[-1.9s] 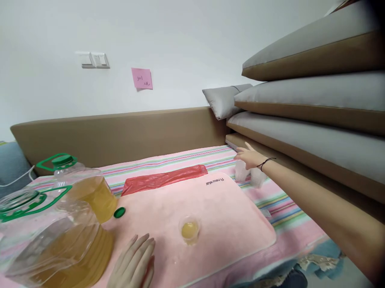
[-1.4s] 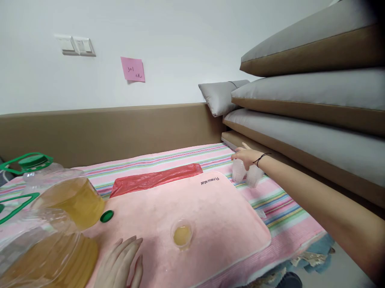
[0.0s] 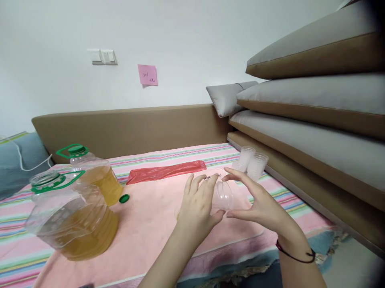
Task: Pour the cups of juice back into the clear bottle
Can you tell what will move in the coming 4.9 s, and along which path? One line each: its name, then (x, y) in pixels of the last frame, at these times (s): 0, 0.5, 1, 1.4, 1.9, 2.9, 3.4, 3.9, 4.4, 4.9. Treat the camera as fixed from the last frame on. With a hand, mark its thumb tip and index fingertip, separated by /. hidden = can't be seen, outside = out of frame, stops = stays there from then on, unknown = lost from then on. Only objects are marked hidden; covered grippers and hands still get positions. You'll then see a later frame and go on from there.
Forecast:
clear plastic cup: (184, 215) (184, 215) (184, 215) (184, 215) (184, 215) (186, 219) (186, 213) (201, 209) (213, 207) (228, 201)
clear plastic cup: (225, 196) (271, 179) (298, 185) (306, 187) (248, 190) (209, 204) (205, 207) (206, 206) stops
clear plastic cup: (218, 194) (227, 185) (238, 151) (240, 156) hidden hidden hidden hidden hidden hidden
left hand: (218, 205)/(222, 176) (231, 196)/(222, 169) (246, 151)/(231, 145) (249, 157)/(231, 148) (214, 156)/(205, 148) (190, 229)/(179, 198) (190, 219)/(175, 192) (205, 217)/(187, 188) (221, 217)/(196, 183) (216, 227)/(215, 218)
right hand: (224, 210)/(223, 168) (278, 190)/(303, 167) (308, 190)/(339, 179) (318, 190)/(345, 179) (254, 193)/(272, 172) (204, 210)/(203, 181) (206, 212)/(207, 197) (199, 218)/(202, 198) (208, 212)/(216, 193) (220, 205)/(227, 189)

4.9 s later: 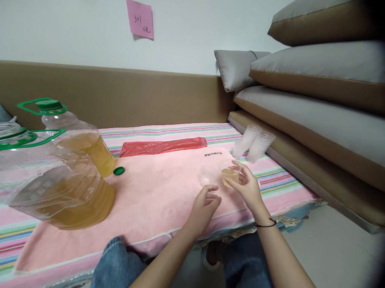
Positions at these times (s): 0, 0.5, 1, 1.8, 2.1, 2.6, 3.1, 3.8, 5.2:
left hand: (221, 198)/(218, 190) (230, 205)/(222, 184) (231, 208)/(224, 183) (235, 209)/(225, 182) (235, 210)/(225, 182) (236, 209)/(225, 182) (236, 211)/(226, 182) (235, 212)/(226, 184) (236, 216)/(226, 184)
right hand: (226, 178)/(232, 163) (223, 180)/(226, 164) (222, 179)/(225, 163) (223, 179)/(225, 162) (223, 179)/(225, 162) (223, 179)/(225, 162) (221, 178)/(226, 162) (235, 168)/(238, 157) (224, 178)/(224, 162)

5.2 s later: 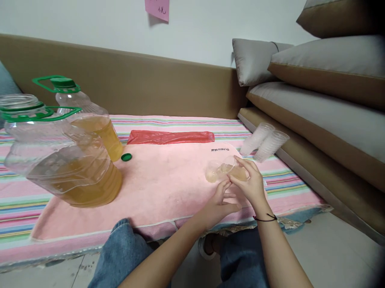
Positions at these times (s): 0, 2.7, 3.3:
clear plastic cup: (236, 171) (225, 143) (225, 143)
left hand: (243, 210)/(233, 179) (186, 187)/(194, 174) (94, 190)/(44, 187)
right hand: (231, 173)/(233, 157) (230, 143)/(231, 141) (167, 143)/(168, 147)

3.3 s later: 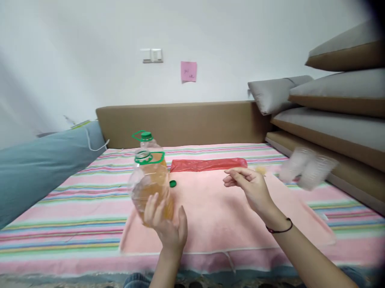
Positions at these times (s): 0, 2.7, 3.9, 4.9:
large uncapped clear juice bottle with green handle: (152, 190) (379, 273) (359, 267) (351, 264)
left hand: (179, 205)/(166, 199) outside/(353, 244) (350, 273)/(347, 245) (338, 268)/(339, 246)
right hand: (230, 170)/(227, 173) outside/(382, 234) (358, 264)/(347, 223) (344, 255)/(335, 228)

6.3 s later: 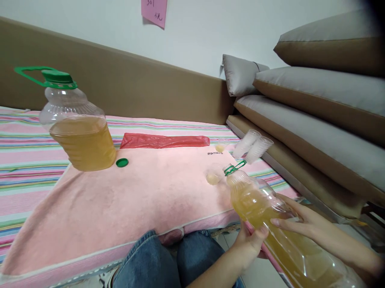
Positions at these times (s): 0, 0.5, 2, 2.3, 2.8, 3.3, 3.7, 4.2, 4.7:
large uncapped clear juice bottle with green handle: (276, 226) (276, 226) (279, 226) (278, 227) (279, 224) (267, 206) (223, 181) (109, 173) (80, 180)
left hand: (266, 227)/(261, 215) (265, 225)/(262, 217) (264, 223)/(262, 216) (263, 221)/(262, 215) (261, 216)/(259, 211) (264, 215)/(241, 184) (217, 223)/(192, 166) (81, 203)/(67, 180) (48, 204)/(42, 185)
right hand: (274, 220)/(263, 194) (273, 218)/(261, 196) (268, 211)/(257, 194) (266, 211)/(257, 194) (265, 209)/(258, 191) (265, 203)/(262, 174) (220, 206)/(230, 164) (90, 202)/(119, 152) (54, 209)/(98, 152)

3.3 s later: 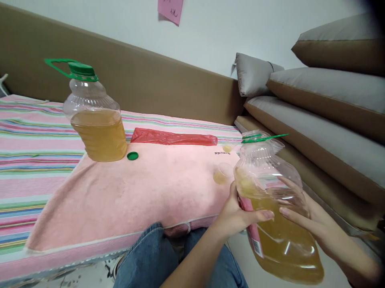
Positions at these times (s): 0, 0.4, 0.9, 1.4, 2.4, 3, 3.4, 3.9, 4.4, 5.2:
large uncapped clear juice bottle with green handle: (277, 208) (233, 179) (122, 163) (95, 168) (83, 160) (88, 162) stops
clear plastic cup: (221, 174) (221, 174) (221, 174) (221, 174) (221, 174) (222, 175) (225, 173) (239, 159) (238, 152) (238, 152)
left hand: (276, 215)/(251, 183) (231, 218)/(203, 162) (100, 189)/(87, 166) (71, 187)/(64, 169) (89, 179)/(70, 169) (76, 186)/(20, 178) (115, 185)/(73, 174) (222, 206)/(232, 199) (222, 209)/(225, 211) (221, 215)/(223, 217)
right hand: (276, 204)/(273, 176) (231, 202)/(242, 163) (110, 187)/(135, 144) (76, 191)/(114, 142) (228, 171)/(236, 159) (220, 177)/(232, 162) (225, 173)/(237, 160) (239, 157)/(247, 153) (235, 150)/(245, 150) (235, 155)/(240, 154)

